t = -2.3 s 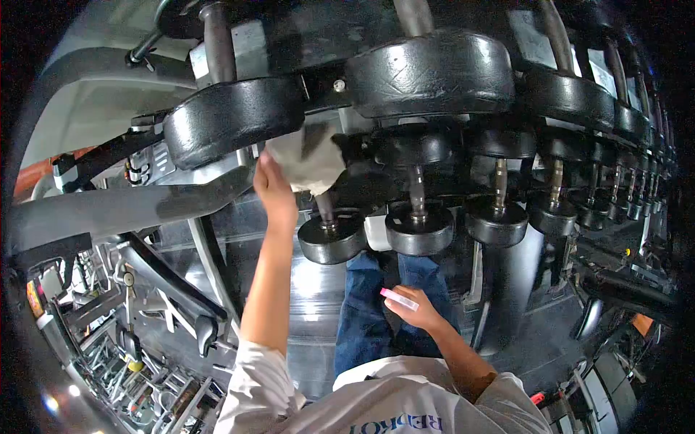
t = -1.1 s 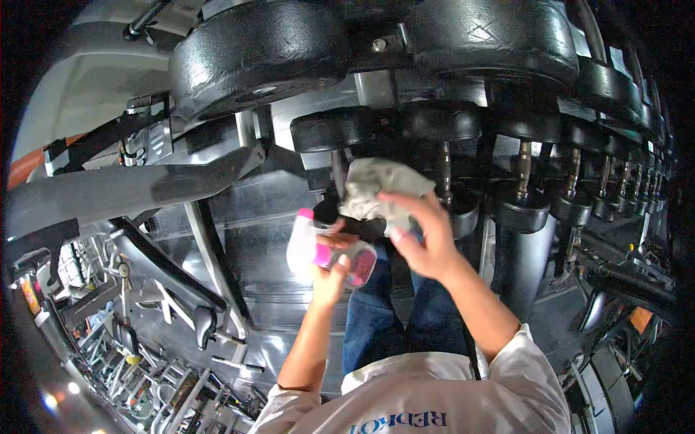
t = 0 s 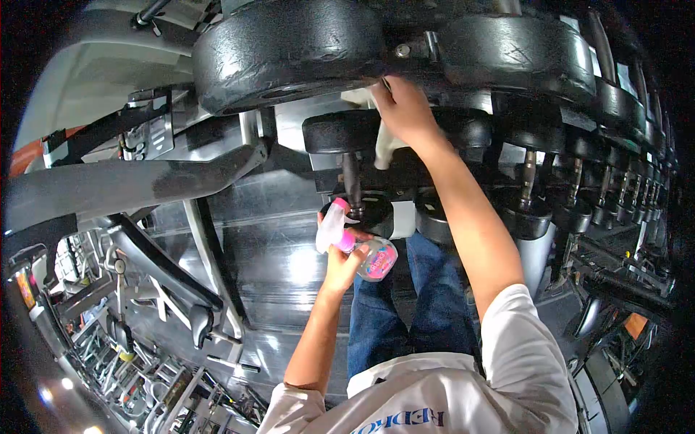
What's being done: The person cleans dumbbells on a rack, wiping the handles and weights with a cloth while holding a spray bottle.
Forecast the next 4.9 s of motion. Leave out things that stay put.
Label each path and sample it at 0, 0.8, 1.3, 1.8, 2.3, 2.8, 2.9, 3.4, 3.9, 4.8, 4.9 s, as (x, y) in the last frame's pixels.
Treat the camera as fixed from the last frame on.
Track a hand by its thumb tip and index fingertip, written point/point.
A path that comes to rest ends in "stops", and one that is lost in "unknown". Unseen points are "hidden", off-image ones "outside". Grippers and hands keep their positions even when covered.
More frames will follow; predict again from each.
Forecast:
off-white cleaning cloth: (380, 125) (377, 122) (381, 175) (355, 172) (369, 171) (324, 184) (316, 180) (377, 177) (364, 191) (307, 211) (305, 211)
clear spray bottle with pink nozzle: (361, 247) (360, 248) (360, 247) (361, 248) (361, 249) (351, 257) (345, 264) (330, 269) (330, 263) (324, 263) (324, 263)
left hand: (363, 247)/(363, 234) (363, 247)/(366, 236) (368, 245)/(369, 241) (366, 245)/(368, 239) (367, 246)/(368, 237) (353, 249)/(334, 218) (344, 257)/(332, 229) (336, 268)/(338, 259) (335, 263)/(337, 257) (328, 259)/(330, 252) (329, 261)/(330, 253)
right hand: (367, 81)/(375, 78) (330, 106)/(337, 87) (402, 152)/(399, 147) (352, 180)/(354, 159) (367, 146)/(369, 144) (324, 160)/(324, 159) (314, 158)/(315, 158) (388, 162)/(396, 149) (368, 186)/(369, 175) (308, 206)/(306, 201) (313, 209)/(314, 203)

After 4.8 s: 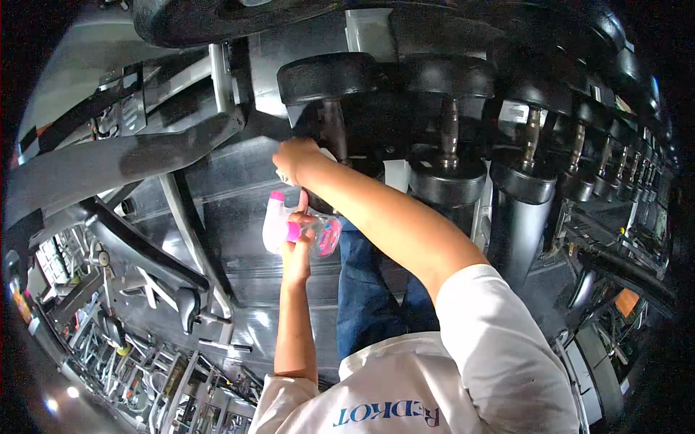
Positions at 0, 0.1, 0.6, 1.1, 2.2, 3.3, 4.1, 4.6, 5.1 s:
off-white cleaning cloth: (286, 174) (284, 174) (370, 158) (346, 204) (395, 172) (357, 141) (434, 274) (458, 303) (476, 299)
clear spray bottle with pink nozzle: (307, 231) (307, 231) (305, 228) (279, 246) (314, 232) (314, 228) (329, 340) (331, 397) (354, 386)
left hand: (312, 226)/(313, 218) (312, 229)/(313, 219) (315, 228)/(312, 216) (269, 236)/(280, 229) (327, 227)/(324, 221) (329, 227)/(325, 221) (296, 335)/(324, 295) (267, 386)/(348, 369) (306, 356)/(388, 358)
right hand: (287, 168)/(285, 163) (292, 170)/(294, 164) (382, 166)/(385, 147) (292, 209)/(290, 198) (389, 180)/(395, 170) (364, 147)/(359, 134) (447, 270)/(437, 250) (461, 312)/(452, 280) (476, 310)/(479, 278)

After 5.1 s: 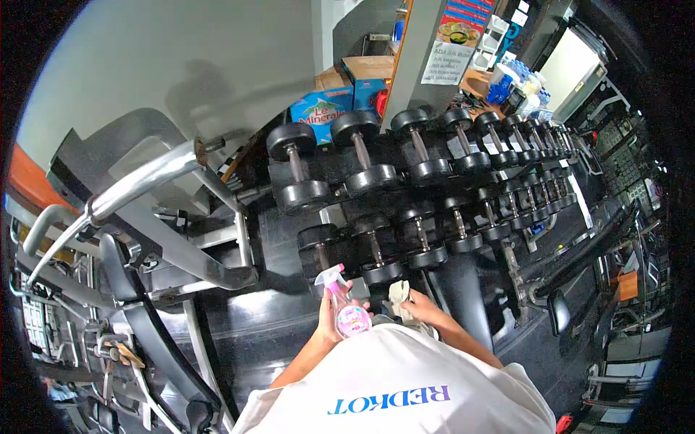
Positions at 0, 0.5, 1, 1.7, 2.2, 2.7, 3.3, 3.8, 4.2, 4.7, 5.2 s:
off-white cleaning cloth: (400, 297) (432, 251) (431, 224) (427, 223) (422, 223) (416, 112) (327, 115) (348, 120) (342, 125) (343, 103) (361, 112)
clear spray bottle with pink nozzle: (344, 307) (381, 261) (388, 187) (367, 148) (368, 222) (356, 193) (362, 190) (364, 188) stops
left hand: (325, 284)/(350, 281) (370, 240)/(374, 238) (377, 163)/(371, 162) (360, 119)/(365, 130) (367, 198)/(370, 204) (368, 188)/(352, 178) (370, 194)/(353, 177) (370, 196)/(352, 176) (369, 194)/(353, 176) (369, 197)/(356, 176) (368, 198)/(352, 172)
right hand: (401, 301)/(397, 289) (431, 248)/(428, 239) (438, 224)/(430, 216) (430, 223)/(426, 215) (424, 221)/(421, 213) (419, 112)/(415, 106) (333, 111)/(338, 110) (335, 129)/(329, 125) (335, 138)/(332, 137) (351, 105)/(354, 104) (368, 116)/(367, 106)

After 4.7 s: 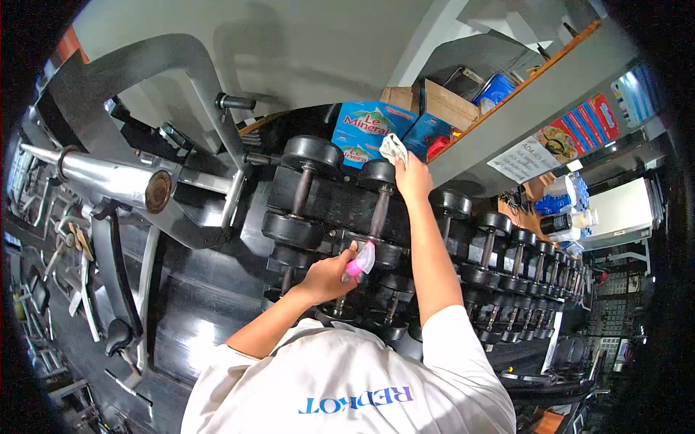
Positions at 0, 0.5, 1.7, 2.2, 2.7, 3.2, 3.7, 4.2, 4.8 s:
off-white cleaning cloth: (393, 150) (406, 173) (408, 207) (372, 158) (368, 156) (381, 152) (411, 184) (406, 201) (395, 210)
clear spray bottle with pink nozzle: (357, 266) (359, 265) (360, 265) (361, 264) (360, 264) (359, 263) (359, 264) (379, 271) (374, 270)
left hand: (355, 278)/(355, 247) (354, 278)/(355, 240) (356, 278)/(356, 242) (356, 277)/(356, 239) (352, 277)/(353, 239) (353, 278)/(354, 239) (353, 277)/(353, 241) (372, 282)/(375, 243) (371, 281)/(372, 240)
right hand: (399, 159)/(405, 158) (410, 183)/(416, 170) (421, 195)/(417, 190) (378, 160)/(382, 152) (370, 152)/(369, 154) (392, 145)/(388, 152) (421, 188)/(414, 185) (409, 194)/(411, 193) (393, 201)/(394, 199)

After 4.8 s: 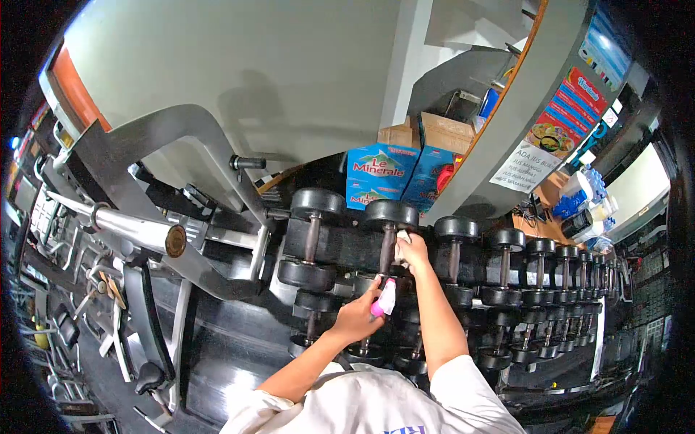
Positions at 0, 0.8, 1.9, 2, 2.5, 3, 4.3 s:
off-white cleaning cloth: (403, 245) (389, 229) (383, 245) (377, 246) (377, 260) (372, 247) (378, 279)
clear spray bottle with pink nozzle: (381, 304) (377, 305) (378, 304) (378, 303) (377, 303) (376, 303) (339, 320)
left hand: (380, 314)/(376, 275) (378, 318)/(376, 278) (375, 317)/(377, 279) (376, 315)/(377, 281) (376, 316)/(374, 275) (377, 316)/(375, 275) (352, 316)/(352, 294)
right hand: (399, 237)/(401, 235) (365, 233)/(366, 232) (390, 248)/(396, 235) (377, 253)/(383, 239) (376, 262)/(382, 252) (374, 250)/(380, 232) (389, 291)/(395, 278)

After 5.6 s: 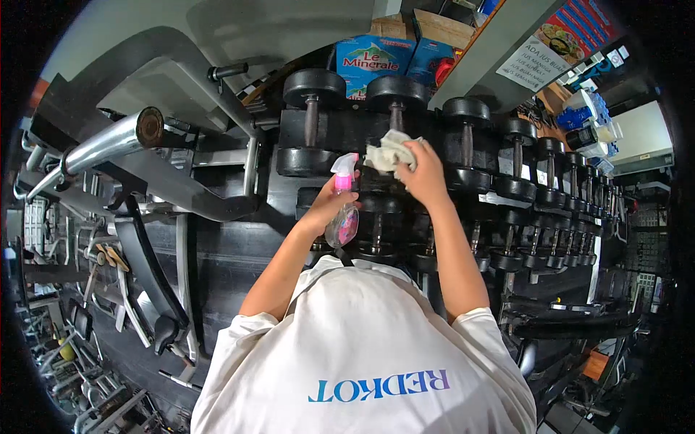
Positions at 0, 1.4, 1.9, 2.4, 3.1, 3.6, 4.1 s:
off-white cleaning cloth: (390, 153) (403, 146) (438, 115) (389, 127) (414, 149) (417, 204) (417, 263)
clear spray bottle with pink nozzle: (343, 204) (379, 206) (373, 207) (376, 204) (377, 201) (367, 206) (357, 244)
left hand: (354, 194)/(355, 170) (394, 193)/(389, 170) (385, 208)/(374, 178) (390, 209)/(378, 169) (386, 210)/(379, 168) (376, 214)/(376, 174) (377, 238)/(369, 234)
right hand: (402, 161)/(406, 143) (405, 144)/(406, 139) (450, 103)/(449, 95) (393, 129)/(394, 123) (420, 156)/(420, 146) (428, 201)/(425, 195) (445, 267)/(439, 267)

